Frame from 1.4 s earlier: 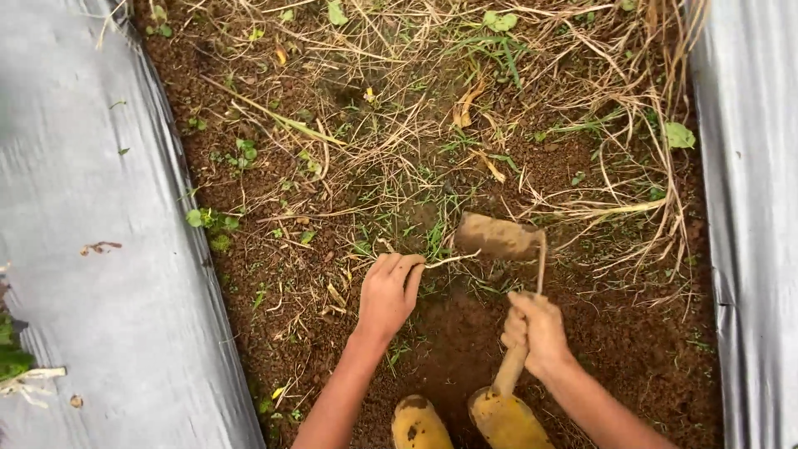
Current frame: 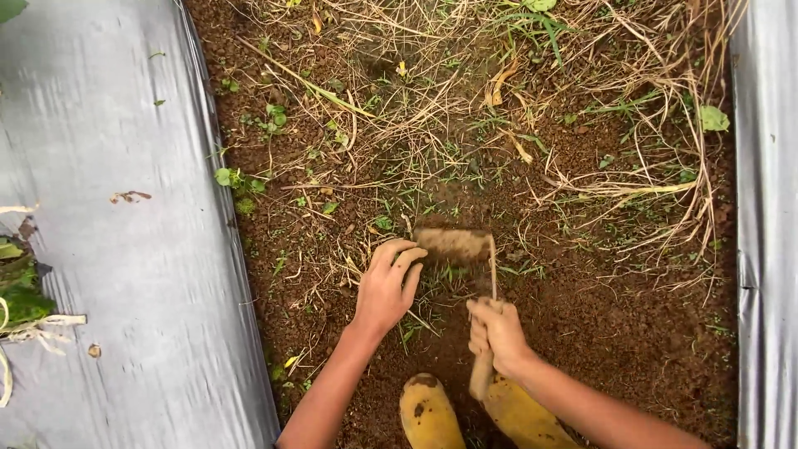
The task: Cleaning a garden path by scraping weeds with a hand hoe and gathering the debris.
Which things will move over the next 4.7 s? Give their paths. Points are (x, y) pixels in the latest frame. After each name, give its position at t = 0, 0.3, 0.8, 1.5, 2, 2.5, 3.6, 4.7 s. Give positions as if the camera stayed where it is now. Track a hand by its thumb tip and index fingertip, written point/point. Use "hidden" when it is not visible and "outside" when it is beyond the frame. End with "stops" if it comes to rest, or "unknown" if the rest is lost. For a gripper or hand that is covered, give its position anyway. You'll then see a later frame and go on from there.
hand hoe with wooden handle: (471, 246) (564, 132) (566, 152) (495, 275) (496, 265) (525, 254) (550, 245) (475, 275)
left hand: (417, 264)/(423, 254) (421, 274)/(428, 264) (424, 281)/(431, 275) (438, 290)/(447, 284) (440, 293)/(449, 286) (452, 302)/(459, 296) (445, 325)/(455, 296) (445, 371)/(447, 372)
right hand: (470, 303)/(478, 320) (530, 192)/(539, 213) (534, 213)/(543, 234) (496, 328)/(508, 347) (497, 316)/(507, 337) (523, 307)/(535, 327) (537, 300)/(548, 318) (483, 325)/(495, 340)

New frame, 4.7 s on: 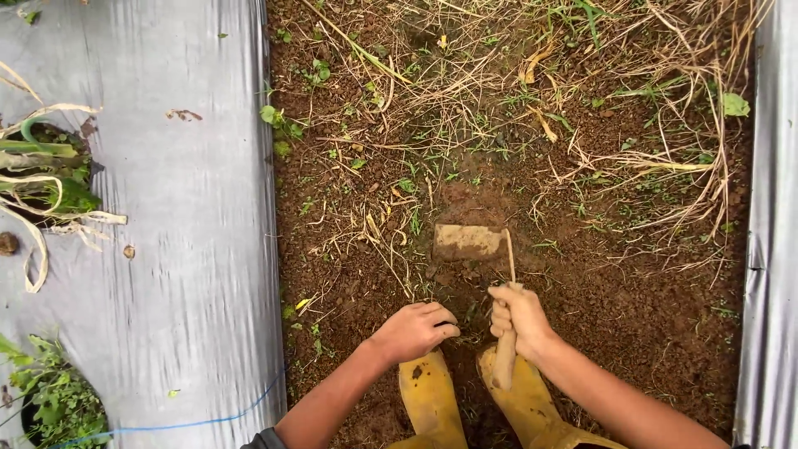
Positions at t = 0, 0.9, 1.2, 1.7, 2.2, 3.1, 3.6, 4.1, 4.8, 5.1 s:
hand hoe with wooden handle: (487, 241) (463, 294) (548, 227) (506, 264) (541, 279) (576, 269) (491, 191) (450, 247) (510, 210) (485, 242)
left hand: (449, 332)/(450, 334) (394, 296)/(400, 300) (412, 299)/(422, 300) (451, 335)/(450, 335) (454, 330)/(474, 336) (388, 321)/(406, 329) (399, 300)/(403, 281) (377, 359)/(382, 352) (370, 370)/(377, 364) (377, 372)/(382, 365)
right hand: (491, 290)/(501, 302) (487, 341)/(495, 353) (527, 278)/(535, 292) (505, 317)/(511, 330) (541, 332)/(555, 347) (562, 321)/(577, 335) (487, 243)/(498, 257) (462, 299)/(468, 311) (494, 275)/(503, 294) (486, 300)/(497, 316)

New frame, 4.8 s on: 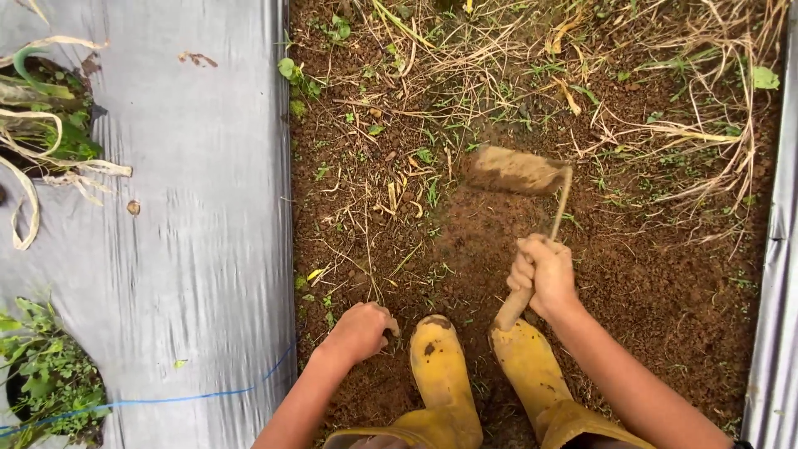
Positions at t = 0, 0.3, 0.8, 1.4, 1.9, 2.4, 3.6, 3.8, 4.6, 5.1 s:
hand hoe with wooden handle: (539, 175) (511, 208) (544, 134) (448, 164) (424, 197) (460, 164) (471, 106) (439, 209) (435, 186) (438, 206)
left hand: (383, 341)/(390, 336) (388, 345)/(393, 338) (433, 288)/(447, 252) (391, 350)/(403, 331) (388, 299)/(386, 299) (428, 262)/(430, 253) (437, 273)/(434, 271) (439, 271)/(437, 269) (449, 292)/(444, 285) (449, 292)/(446, 284)
right hand: (519, 242)/(529, 260) (510, 267)/(522, 282) (533, 203)/(548, 220) (467, 223)/(481, 225) (454, 246)/(468, 250) (476, 221)/(490, 228) (476, 167)/(493, 176) (466, 256)/(485, 260) (454, 239)/(468, 247) (462, 254)/(476, 262)

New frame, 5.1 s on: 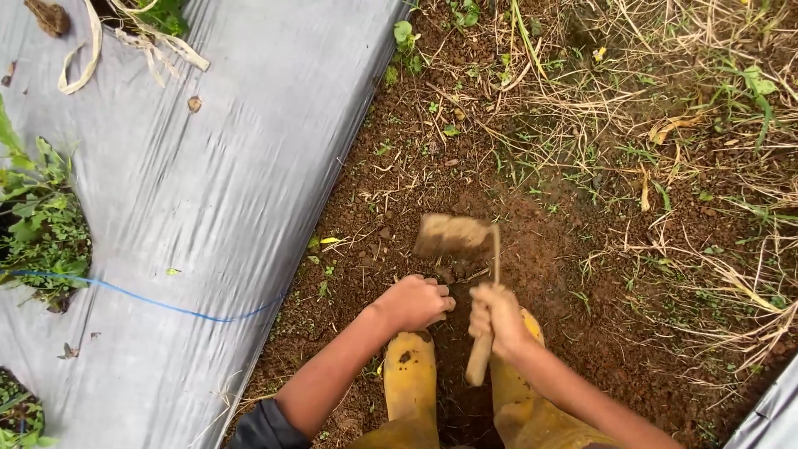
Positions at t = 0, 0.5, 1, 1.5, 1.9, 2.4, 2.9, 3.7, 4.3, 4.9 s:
hand hoe with wooden handle: (474, 237) (464, 254) (502, 216) (550, 197) (540, 198) (568, 201) (504, 197) (399, 257) (354, 255) (359, 225)
left hand: (440, 315)/(441, 306) (439, 320)/(448, 320) (442, 333)/(442, 322) (444, 332)/(444, 322) (477, 326)/(477, 316) (407, 316)/(422, 310) (369, 362)/(371, 355) (402, 316)/(395, 310) (419, 364)/(402, 364) (415, 365)/(404, 356)
right hand: (474, 292)/(484, 306) (473, 311)/(492, 322) (497, 281)/(510, 297) (528, 262)/(539, 279) (525, 260)/(531, 275) (546, 260)/(559, 276) (491, 257)/(502, 271) (422, 311)/(438, 319) (395, 306)/(411, 311) (394, 284)/(411, 294)

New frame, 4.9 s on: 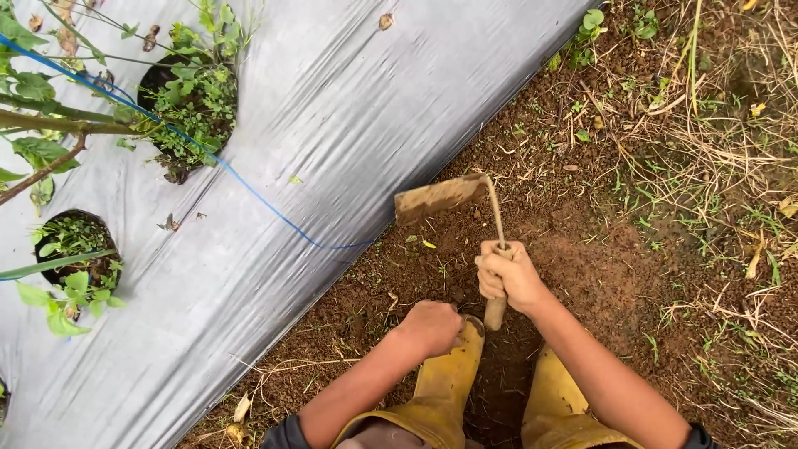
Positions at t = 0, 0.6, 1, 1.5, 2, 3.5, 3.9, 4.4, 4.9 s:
hand hoe with wooden handle: (461, 192) (499, 206) (552, 193) (561, 202) (542, 210) (436, 245) (573, 224) (536, 266) (569, 257)
left hand: (461, 347)/(449, 336) (460, 333)/(453, 322) (474, 313)/(470, 303) (474, 306)/(496, 283) (414, 325)/(431, 320) (459, 331)/(462, 325) (462, 320)/(470, 308) (389, 327)/(421, 330) (423, 335)/(420, 335)
right hand: (476, 261)/(493, 275) (506, 274)/(518, 285) (531, 266)/(548, 281) (541, 270)/(556, 283) (525, 277)/(541, 287) (475, 300)/(482, 307) (556, 289)/(569, 305) (537, 326)/(550, 338) (574, 322)/(586, 331)

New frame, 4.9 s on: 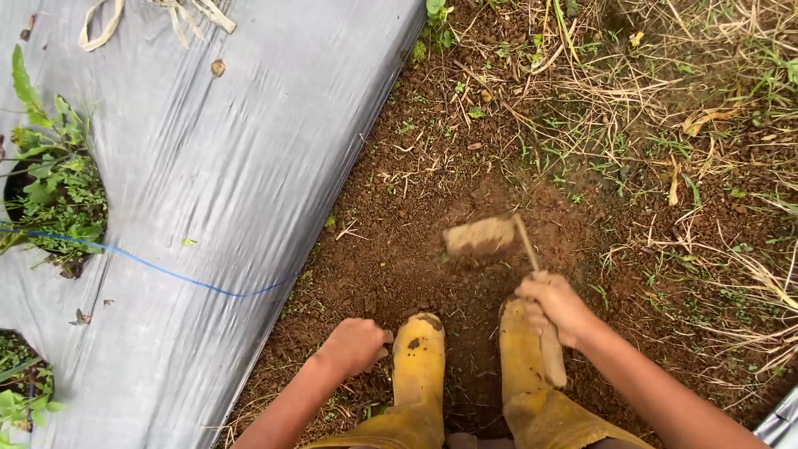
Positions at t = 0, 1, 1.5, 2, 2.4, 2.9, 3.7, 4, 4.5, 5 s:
hand hoe with wooden handle: (497, 233) (484, 273) (718, 149) (770, 130) (651, 208) (644, 206) outside outside outside outside
bunch of dry grass stalks: (769, 284) (769, 284) (769, 284) (769, 284) (769, 284) (769, 284) (779, 297) (763, 289) (748, 291) (717, 279)
left hand: (385, 345)/(384, 346) (466, 322)/(472, 310) (523, 309)/(526, 292) (511, 373)/(514, 346) (542, 329)/(541, 311) (487, 286)/(506, 283) outside/(749, 280) (778, 298)/(739, 295) (765, 294)/(725, 293) (734, 283)/(708, 279)
right hand: (518, 294)/(528, 302) (519, 325)/(532, 336) (674, 198)/(689, 222) (709, 178)/(730, 200) (620, 264)/(637, 285) (607, 258)/(620, 273) outside (788, 395)/(763, 397) (769, 356)/(756, 356) (797, 379)/(788, 388)

